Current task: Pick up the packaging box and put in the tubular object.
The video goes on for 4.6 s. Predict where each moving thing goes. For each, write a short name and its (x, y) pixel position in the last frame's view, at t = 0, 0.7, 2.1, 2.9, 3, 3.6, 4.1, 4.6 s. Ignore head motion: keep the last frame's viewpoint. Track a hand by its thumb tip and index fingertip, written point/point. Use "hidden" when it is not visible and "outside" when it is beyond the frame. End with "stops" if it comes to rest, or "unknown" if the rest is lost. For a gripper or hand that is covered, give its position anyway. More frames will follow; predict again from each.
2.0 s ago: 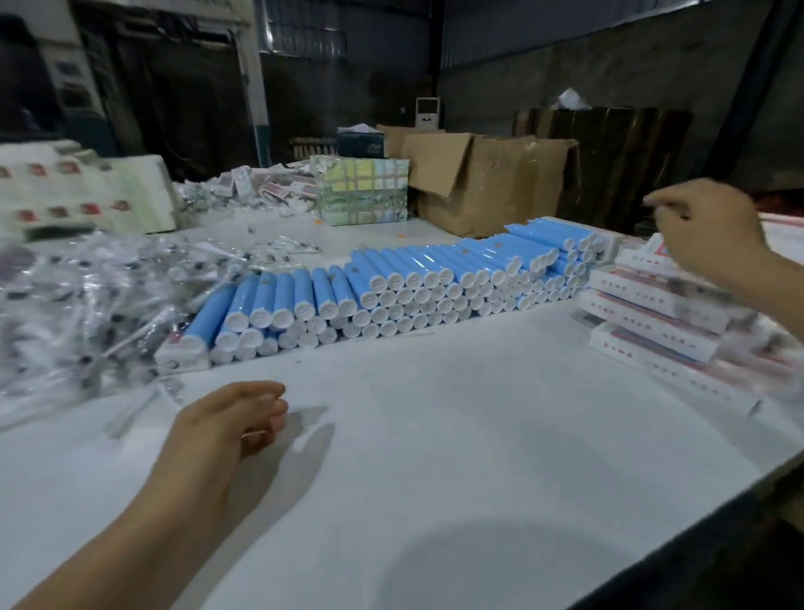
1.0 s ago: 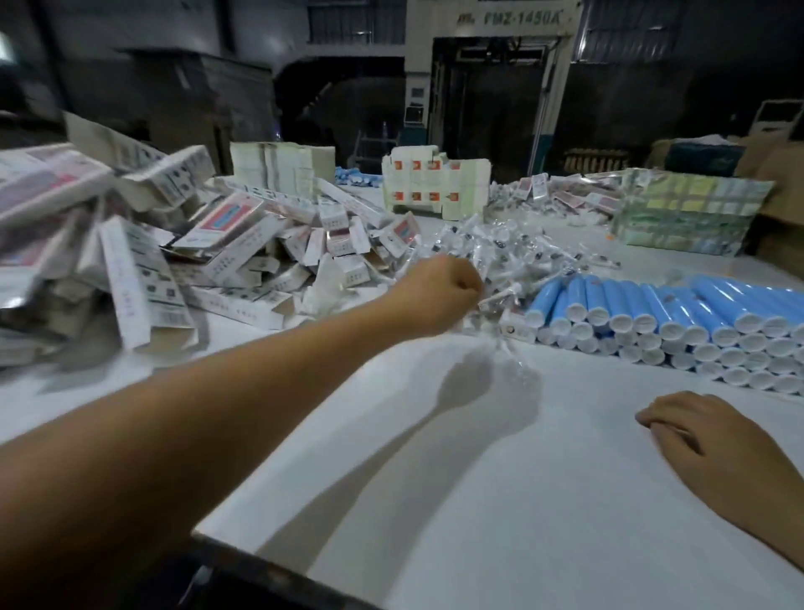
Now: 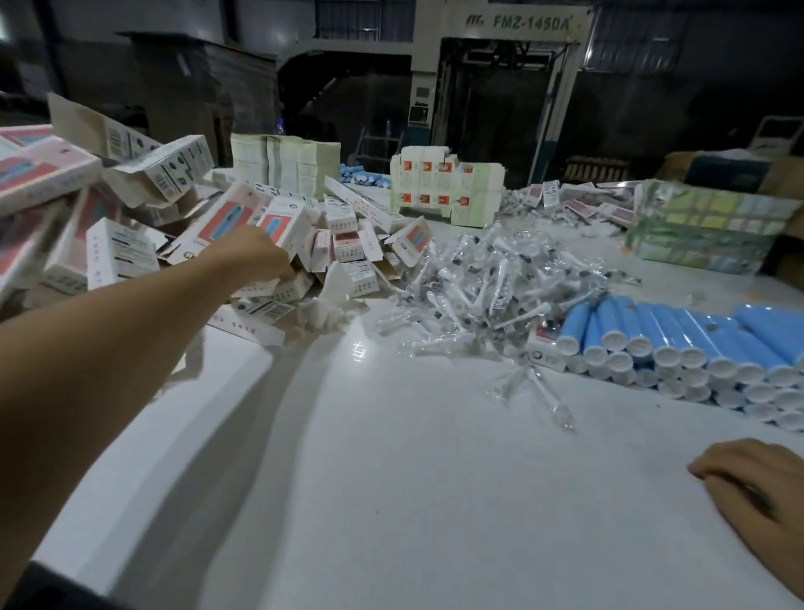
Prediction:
white printed packaging box: hidden (669, 492) (685, 468) (665, 477) (671, 479) (630, 476) (642, 479) (680, 489)
blue tube with white cap: hidden hidden (754, 335) outside (764, 451) hidden hidden hidden
plastic-wrapped brush head: (550, 397) (550, 397) (550, 397) (547, 391) (547, 391) (545, 386) (738, 312) (768, 451)

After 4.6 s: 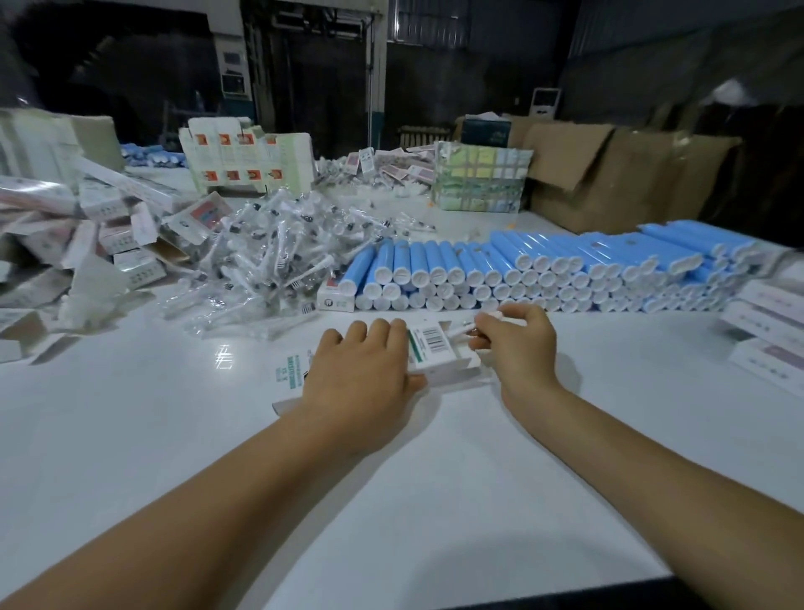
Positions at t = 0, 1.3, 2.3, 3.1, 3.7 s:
left hand: (428, 367)/(399, 323) (430, 366)/(403, 313) (438, 362)/(411, 304) (428, 372)/(399, 310) (426, 379)/(398, 318)
right hand: (477, 316)/(495, 310) (443, 339)/(438, 356) (440, 326)/(428, 330) (465, 333)/(444, 305) (455, 334)/(446, 296)

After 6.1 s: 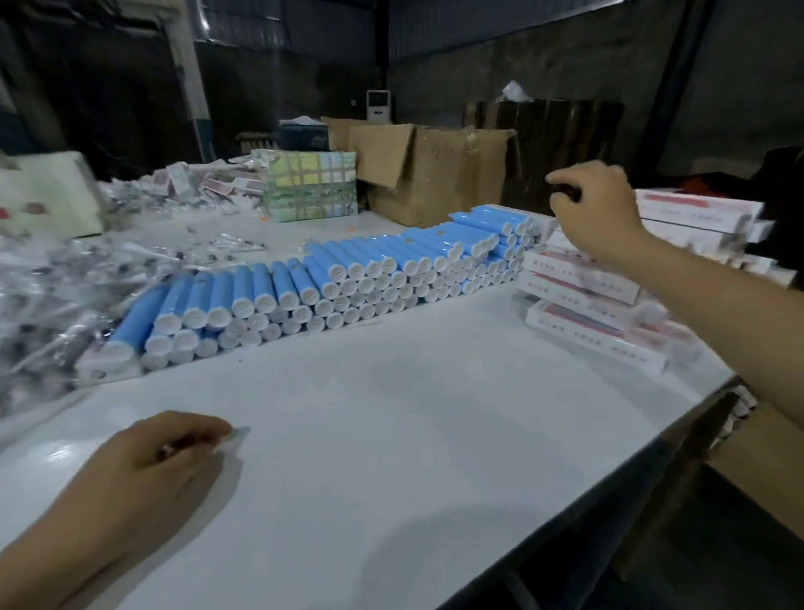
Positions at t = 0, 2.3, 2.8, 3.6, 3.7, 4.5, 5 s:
white printed packaging box: hidden hidden (308, 458) (207, 409) (203, 417) (157, 455) (151, 453)
blue tube with white cap: hidden hidden hidden hidden hidden (321, 263) (302, 258)

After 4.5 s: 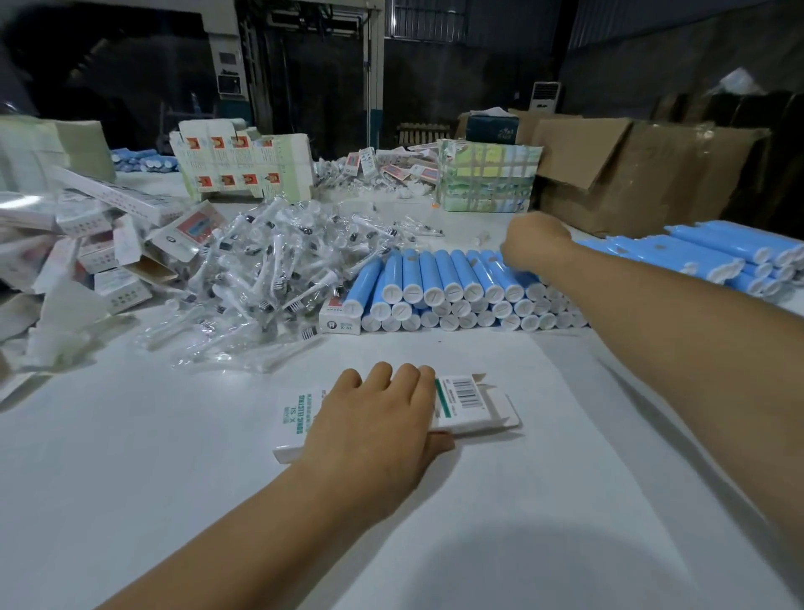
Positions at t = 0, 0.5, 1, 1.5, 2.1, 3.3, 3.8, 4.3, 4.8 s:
white printed packaging box: (389, 415) (385, 414) (380, 412) (370, 420) (355, 420) (361, 401) (368, 401) (380, 418) (385, 399)
plastic-wrapped brush head: (286, 352) (286, 352) (286, 352) (286, 352) (271, 366) hidden hidden hidden hidden
left hand: (459, 423)/(431, 359) (453, 418)/(422, 351) (442, 406)/(406, 340) (440, 419)/(409, 356) (434, 416)/(416, 366) (427, 388)/(384, 321) (429, 397)/(391, 325) (447, 416)/(407, 340) (451, 396)/(401, 320)
right hand: (518, 242)/(525, 255) (515, 237)/(566, 180) (517, 339)/(492, 362) (415, 292)/(405, 308) (257, 343)/(246, 343) (522, 344)/(508, 351) (468, 367)/(471, 331) (463, 366)/(461, 375) (501, 329)/(485, 340)

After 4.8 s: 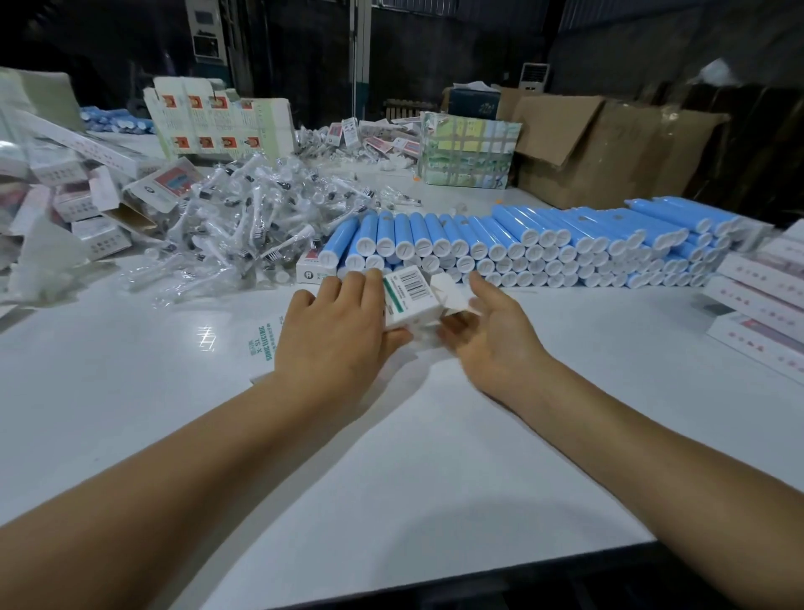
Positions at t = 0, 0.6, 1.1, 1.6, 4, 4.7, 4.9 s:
white printed packaging box: (352, 322) (360, 328) (355, 329) (349, 329) outside hidden hidden
left hand: (411, 325)/(370, 262) (415, 340)/(380, 277) (406, 351)/(375, 280) (418, 333)/(385, 258) (374, 343)/(394, 320) (380, 338)/(395, 314) (289, 267)/(303, 254)
right hand: (460, 272)/(447, 286) (439, 277)/(409, 290) (438, 295)/(421, 276) (431, 305)/(428, 267) (738, 166)/(712, 163) (442, 347)/(422, 348) (435, 338)/(417, 340)

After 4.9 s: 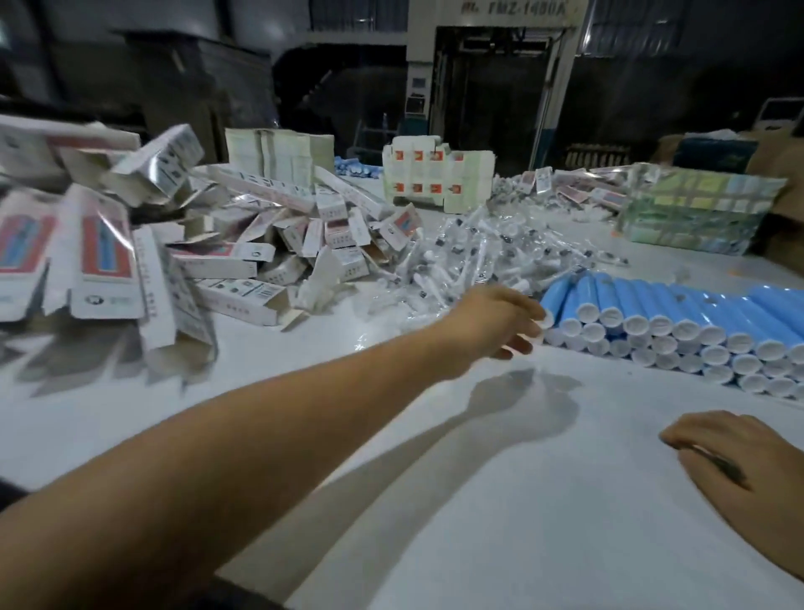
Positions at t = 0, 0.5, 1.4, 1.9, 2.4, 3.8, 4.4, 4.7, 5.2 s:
white printed packaging box: (358, 229) (368, 230) (618, 429) (663, 447) (662, 449) (636, 424) (629, 426) (609, 419) (599, 417)
left hand: (524, 327)/(543, 319) (346, 236)/(378, 226) (655, 514)/(639, 445) (671, 488)/(632, 398) (674, 478)/(614, 431) (643, 436)/(595, 396) (667, 453)/(617, 389) (663, 441)/(627, 390) (653, 440)/(628, 393)
right hand: (678, 444)/(657, 441) (678, 414)/(651, 430) (709, 440)/(680, 442) (751, 464)/(724, 434) outside/(785, 343) outside (746, 349)/(727, 342) (532, 277)/(518, 286) (508, 285)/(482, 279)

